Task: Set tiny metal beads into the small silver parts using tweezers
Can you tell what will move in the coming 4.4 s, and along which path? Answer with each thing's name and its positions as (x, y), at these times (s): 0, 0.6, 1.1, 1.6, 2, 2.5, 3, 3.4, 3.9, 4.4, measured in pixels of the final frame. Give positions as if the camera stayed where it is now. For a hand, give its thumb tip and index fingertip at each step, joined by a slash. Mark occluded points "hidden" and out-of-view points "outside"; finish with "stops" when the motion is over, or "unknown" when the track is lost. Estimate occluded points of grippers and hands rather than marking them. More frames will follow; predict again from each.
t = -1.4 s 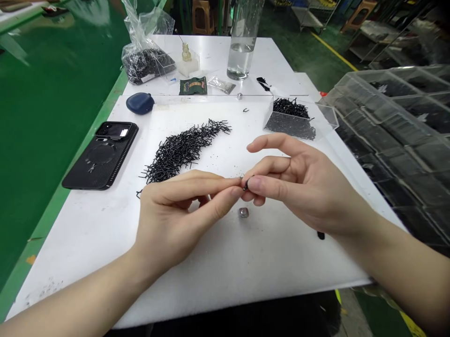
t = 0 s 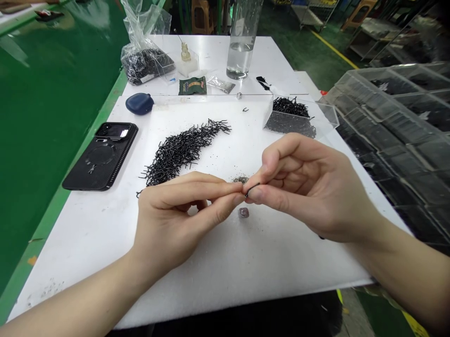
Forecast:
small silver metal block: (244, 213) (244, 213) (244, 213) (244, 213) (244, 213) (244, 213) (244, 213) (244, 213) (236, 201) (230, 187)
small black U-shaped piece: (252, 188) (250, 186) (250, 188) (251, 190) (250, 191) (249, 191) (248, 188) (250, 180) (259, 173) (257, 185)
left hand: (242, 199)/(251, 194) (237, 197)/(253, 194) (240, 199)/(253, 192) (241, 200)/(254, 194) (244, 200)/(257, 196) (242, 197)/(256, 194) (239, 197)/(247, 194) (245, 222)/(248, 211) (240, 210)/(239, 197) (240, 198)/(237, 173)
right hand: (250, 195)/(270, 179) (248, 190)/(274, 170) (250, 196)/(276, 173) (252, 199)/(281, 176) (247, 193)/(260, 173) (248, 201)/(250, 171) (244, 199)/(263, 166) (254, 182)/(258, 179) (259, 177)/(267, 174) (255, 192)/(268, 184)

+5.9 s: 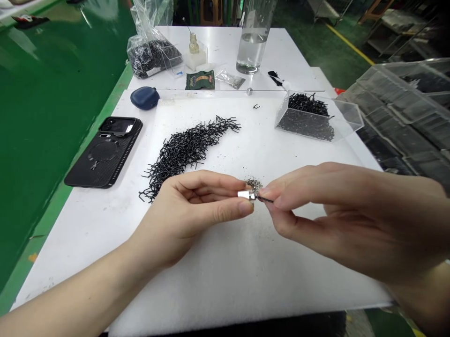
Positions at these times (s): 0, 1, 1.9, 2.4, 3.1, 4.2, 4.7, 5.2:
small silver metal block: (247, 195) (247, 206) (248, 204) (247, 203) (241, 187) (257, 232) (261, 237) (261, 237)
small black U-shaped piece: (266, 199) (267, 213) (269, 212) (268, 209) (287, 172) (298, 173) (266, 204) (260, 202)
left hand: (257, 208)/(246, 189) (262, 222)/(244, 204) (260, 219)/(244, 201) (261, 218)/(242, 200) (255, 196)/(256, 176) (265, 239)/(272, 238) (255, 213)/(283, 212) (245, 211)/(269, 212)
right hand: (272, 201)/(275, 215) (269, 212)/(289, 245) (268, 210)/(292, 230) (266, 214)/(283, 227) (280, 180)/(318, 167) (297, 175)/(298, 152) (264, 207)/(263, 181) (259, 209)/(253, 177)

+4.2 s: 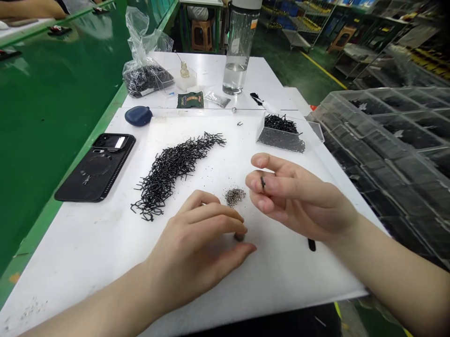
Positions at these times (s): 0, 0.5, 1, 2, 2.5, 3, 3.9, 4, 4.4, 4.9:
small silver metal block: (239, 236) (237, 237) (237, 237) (242, 236) (239, 231) (237, 227) stops
small black U-shaped piece: (262, 183) (241, 209) (238, 209) hidden hidden hidden hidden hidden hidden hidden
black tweezers: (311, 243) (311, 243) (311, 243) (311, 243) (323, 207) hidden (261, 181) (261, 181) (260, 183) (257, 183)
left hand: (246, 242)/(251, 240) (235, 218)/(251, 215) (227, 217)/(243, 216) (236, 235)/(256, 228) (238, 232)/(243, 230) (233, 228)/(238, 226) (235, 227)/(236, 228) stops
right hand: (260, 186)/(264, 167) (239, 212)/(241, 191) (237, 215)/(234, 188) (312, 111)/(303, 111) (287, 194)/(289, 186) (269, 170)/(259, 168) (252, 193)/(249, 189) stops

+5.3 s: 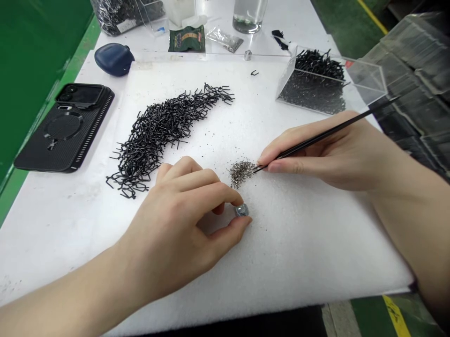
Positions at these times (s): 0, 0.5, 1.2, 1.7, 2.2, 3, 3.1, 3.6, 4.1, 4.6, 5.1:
black tweezers: (323, 135) (325, 134) (302, 163) (301, 163) (301, 160) (300, 157) (301, 158) (304, 158) (316, 140) (315, 143) (313, 150)
right hand: (264, 171)/(261, 163) (264, 171)/(262, 161) (265, 201)/(258, 199) (266, 202)/(258, 199) (265, 200)/(258, 198) (263, 199)/(259, 200) (264, 199)/(260, 200) (266, 196)/(261, 197) (262, 180)/(257, 173) (257, 179)/(254, 175) (262, 192)/(262, 195)

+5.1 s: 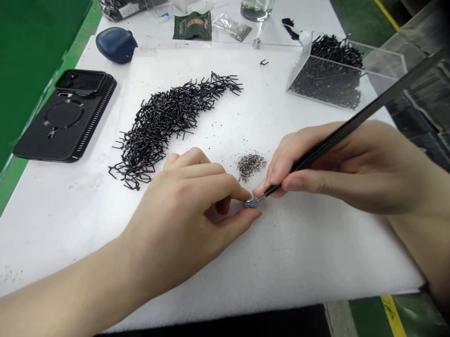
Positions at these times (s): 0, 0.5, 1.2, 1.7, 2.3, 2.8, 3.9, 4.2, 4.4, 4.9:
small silver metal block: (251, 202) (250, 204) (249, 204) (250, 204) (249, 203) (248, 205) (250, 204) (248, 200) (240, 183) (235, 152)
black tweezers: (337, 137) (330, 153) (329, 152) (326, 154) (328, 152) (354, 158) (329, 207) stops
small black U-shaped piece: hidden hidden hidden hidden hidden hidden hidden (255, 103) (284, 116) (266, 142)
left hand: (248, 203)/(247, 206) (248, 203)/(238, 210) (250, 207)/(239, 211) (249, 206)/(240, 210) (249, 209)/(238, 213) (248, 208)/(238, 209) (255, 213)/(249, 205) (252, 209)/(255, 200) (247, 196)/(248, 181) (258, 169)/(254, 139)
right hand: (275, 184)/(274, 187) (271, 200)/(265, 199) (272, 198)/(267, 197) (270, 202)/(265, 200) (274, 199)/(267, 197) (316, 150)/(303, 156) (216, 108)/(200, 102) (250, 107)/(245, 105) (285, 115)/(290, 109) unknown

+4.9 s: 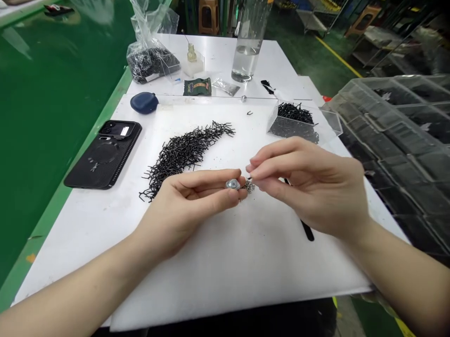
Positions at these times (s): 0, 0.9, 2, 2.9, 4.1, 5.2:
small silver metal block: (233, 184) (239, 189) (242, 202) (242, 205) (241, 199) (245, 224)
small black U-shaped piece: (250, 179) (249, 188) (260, 202) (258, 205) (260, 198) (275, 175)
left hand: (246, 194)/(243, 177) (248, 198)/(245, 184) (251, 214)/(243, 194) (252, 219)/(244, 199) (255, 211)/(241, 193) (255, 231)/(259, 207)
right hand: (260, 182)/(255, 182) (256, 198)/(262, 150) (257, 205)/(267, 203) (257, 208)/(270, 213) (256, 205)/(270, 199) (265, 181)/(289, 163)

